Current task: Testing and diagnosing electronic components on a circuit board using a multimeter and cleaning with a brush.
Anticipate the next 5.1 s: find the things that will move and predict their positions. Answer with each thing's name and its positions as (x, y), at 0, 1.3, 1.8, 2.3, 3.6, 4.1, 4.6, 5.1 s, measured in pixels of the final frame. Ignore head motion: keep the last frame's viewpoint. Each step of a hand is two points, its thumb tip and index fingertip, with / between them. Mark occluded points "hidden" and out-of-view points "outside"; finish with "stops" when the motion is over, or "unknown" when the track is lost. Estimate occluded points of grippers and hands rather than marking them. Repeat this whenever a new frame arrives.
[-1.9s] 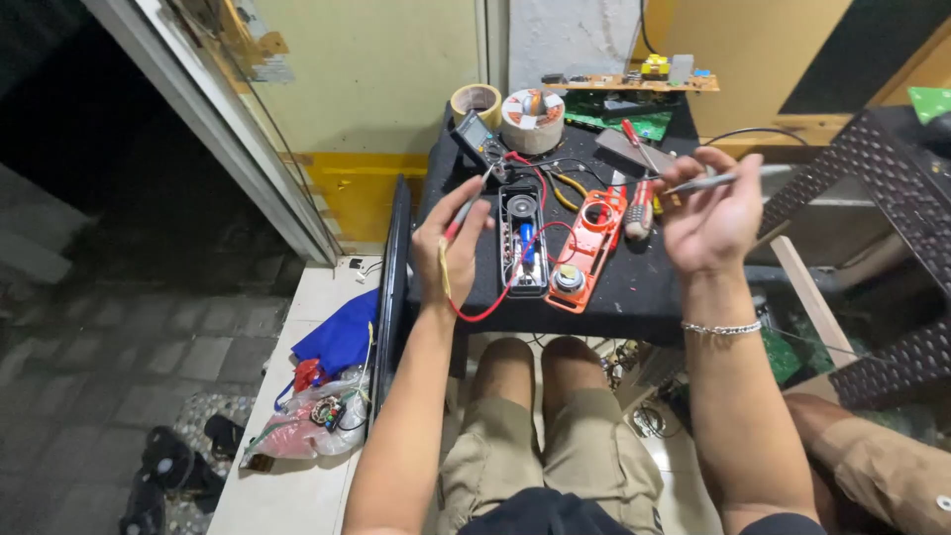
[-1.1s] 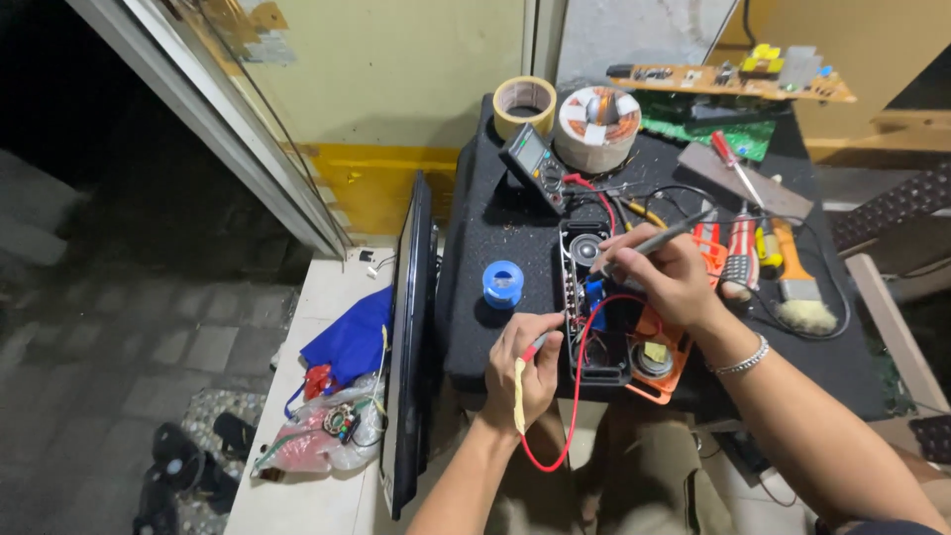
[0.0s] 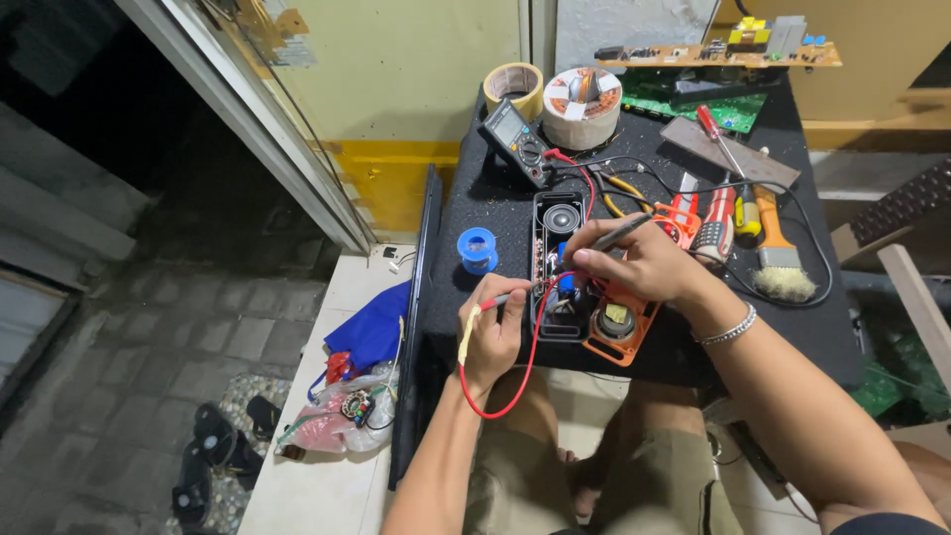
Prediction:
red multimeter probe: (498, 299) (507, 298) (501, 296) (541, 297) (535, 266) stops
grey multimeter probe with black lead: (617, 235) (595, 214) (669, 179) (693, 215) (585, 260) (591, 245) (590, 236) (626, 196)
black speaker housing with blue battery: (560, 265) (560, 265) (560, 265) (562, 264) (566, 227) stops
orange speaker cover: (633, 305) (633, 305) (633, 305) (647, 285) (625, 252) stops
left hand: (519, 289)/(528, 284) (530, 289)/(533, 277) (518, 286)/(528, 277) (605, 321)/(536, 256) (561, 285)/(549, 232) (561, 284)/(543, 226) stops
right hand: (576, 256)/(565, 263) (561, 224)/(560, 226) (622, 157)/(613, 148) (668, 216)/(669, 199) (559, 261)/(577, 246) (599, 247)/(581, 221) (589, 240)/(578, 215) (610, 199)/(607, 184)

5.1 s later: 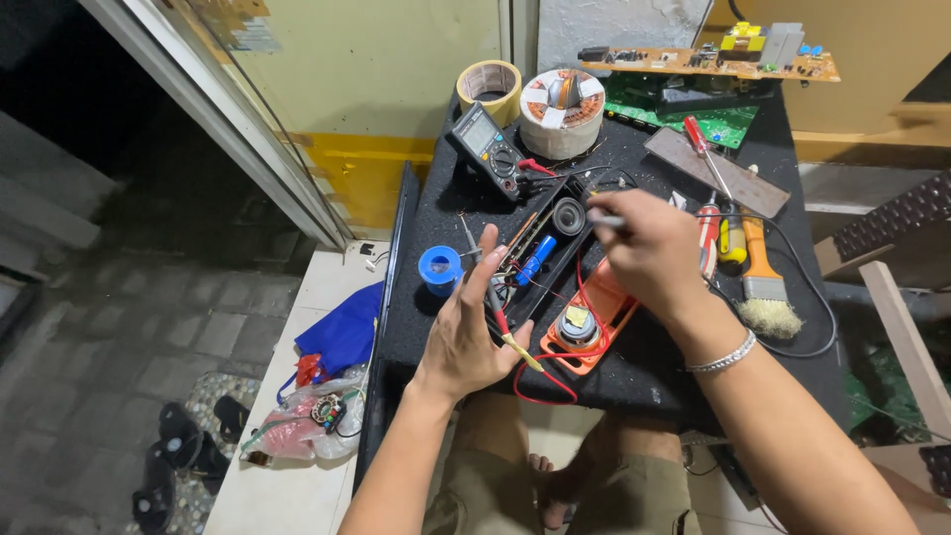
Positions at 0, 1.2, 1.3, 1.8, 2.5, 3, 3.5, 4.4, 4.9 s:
red multimeter probe: (493, 297) (492, 300) (492, 299) (492, 300) (491, 299) (492, 301) (492, 301) (486, 354) (589, 480)
grey multimeter probe with black lead: (606, 218) (574, 254) (565, 279) (562, 286) (603, 240) (580, 287) (670, 231) (665, 197) (681, 174)
left hand: (533, 320)/(504, 253) (532, 319)/(504, 255) (532, 320)/(504, 255) (529, 319)/(503, 253) (534, 323)/(501, 257) (532, 319)/(504, 261) (529, 316)/(502, 256) (505, 344)/(502, 318) (577, 493)/(598, 477)
right hand: (589, 221)/(586, 204) (582, 260)/(566, 245) (570, 281)/(559, 271) (573, 288)/(548, 269) (591, 227)/(593, 220) (576, 299)/(569, 289) (633, 214)/(622, 216) (637, 221)/(649, 191) (653, 200)/(659, 191)

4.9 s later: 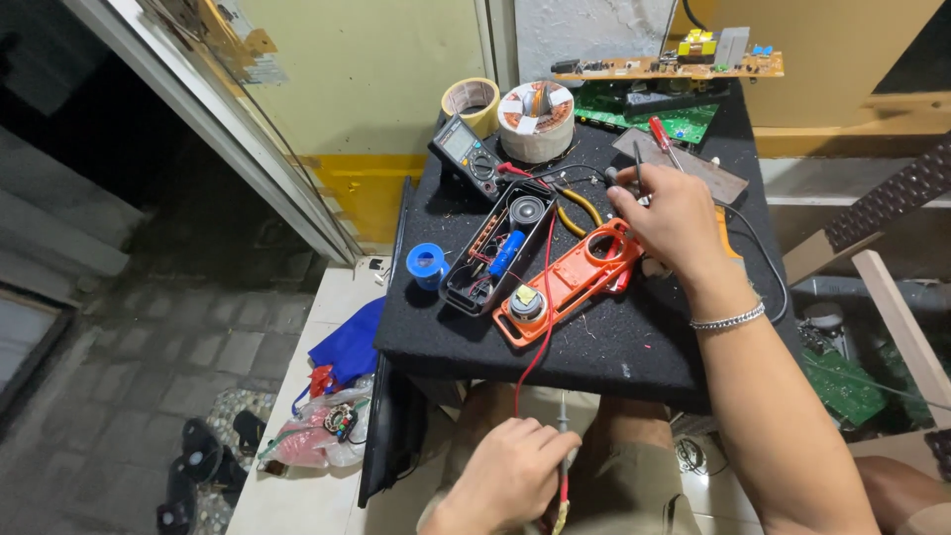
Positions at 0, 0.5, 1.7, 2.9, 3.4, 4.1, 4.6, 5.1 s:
grey multimeter probe with black lead: (637, 166) (610, 172) (610, 178) (608, 166) stops
left hand: (552, 463)/(571, 447) (559, 483)/(550, 466) (521, 229)/(527, 216) (527, 230)/(524, 196) stops
right hand: (614, 191)/(621, 184) (630, 181)/(634, 173) (616, 190)/(626, 162) (609, 194)/(617, 170) stops

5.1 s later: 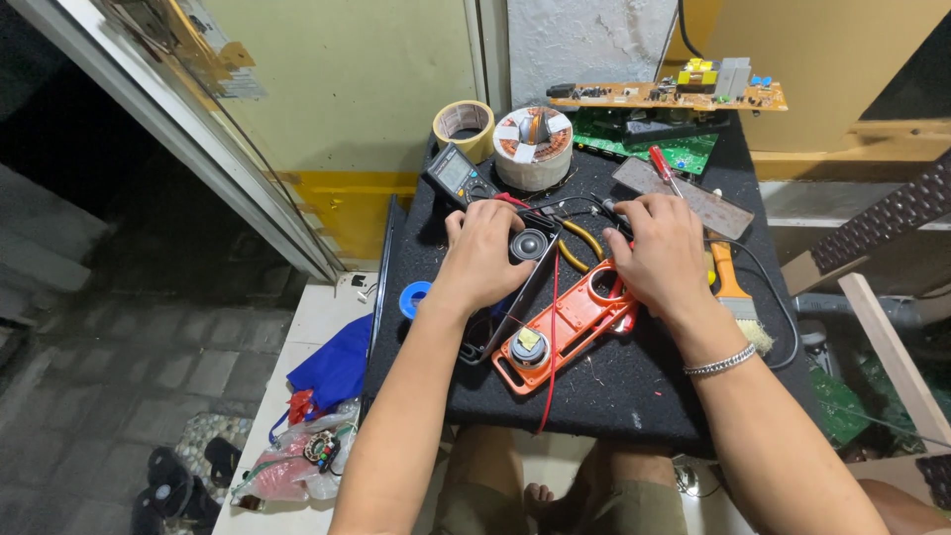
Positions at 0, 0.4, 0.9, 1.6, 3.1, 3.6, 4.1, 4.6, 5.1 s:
left hand: (529, 265)/(518, 233) (515, 246)/(516, 214) (496, 257)/(499, 250) (519, 229)/(512, 229) (524, 229)/(521, 225) (523, 229)/(520, 223) (523, 230)/(519, 227) (521, 231)/(519, 226) (512, 219)/(518, 228)
right hand: (609, 234)/(618, 211) (609, 232)/(613, 212) (558, 234)/(560, 226) (561, 229)/(556, 212) (533, 256)/(546, 218) (535, 257)/(546, 220) (538, 259)/(547, 221) (537, 257)/(544, 221) (560, 225)/(564, 207)

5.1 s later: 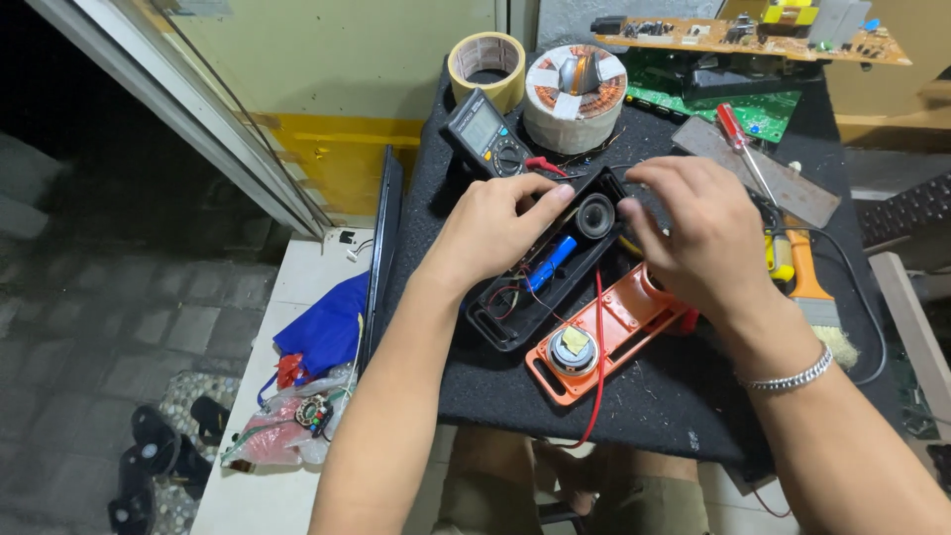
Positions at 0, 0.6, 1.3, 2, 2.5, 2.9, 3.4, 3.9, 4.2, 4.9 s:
left hand: (567, 190)/(565, 199) (577, 211)/(561, 191) (578, 211)/(566, 193) (578, 208)/(565, 193) (575, 206)/(561, 195) (568, 209)/(560, 190) (560, 197)/(549, 183) (563, 193)/(544, 189) stops
right hand: (626, 199)/(632, 176) (601, 295)/(593, 285) (581, 317)/(579, 320) (597, 314)/(581, 320) (596, 285)/(584, 287) (653, 237)/(661, 231) (685, 170)/(675, 158) (800, 156)/(785, 148) (822, 163)/(807, 153) (773, 186)/(794, 186)

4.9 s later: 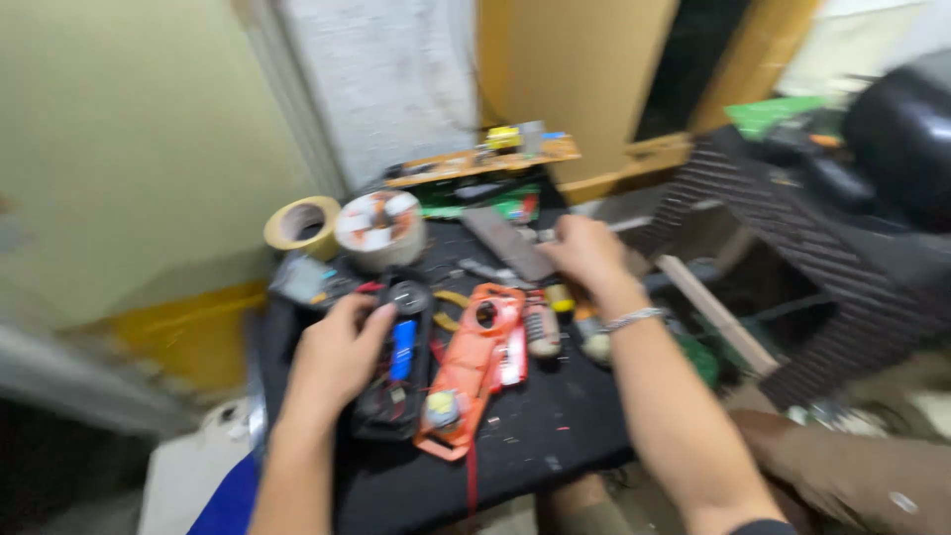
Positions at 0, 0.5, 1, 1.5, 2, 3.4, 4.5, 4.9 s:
orange-handled paintbrush: (588, 322) (588, 322) (588, 322) (559, 206) (575, 202) (446, 333) (446, 357) (463, 298)
right hand: (539, 248)/(556, 243) (565, 234)/(563, 233) (605, 167)/(600, 169) (535, 204)/(555, 240) (550, 194)/(561, 231) (524, 256)/(505, 251) (446, 351)/(438, 343) (459, 302)/(452, 286)

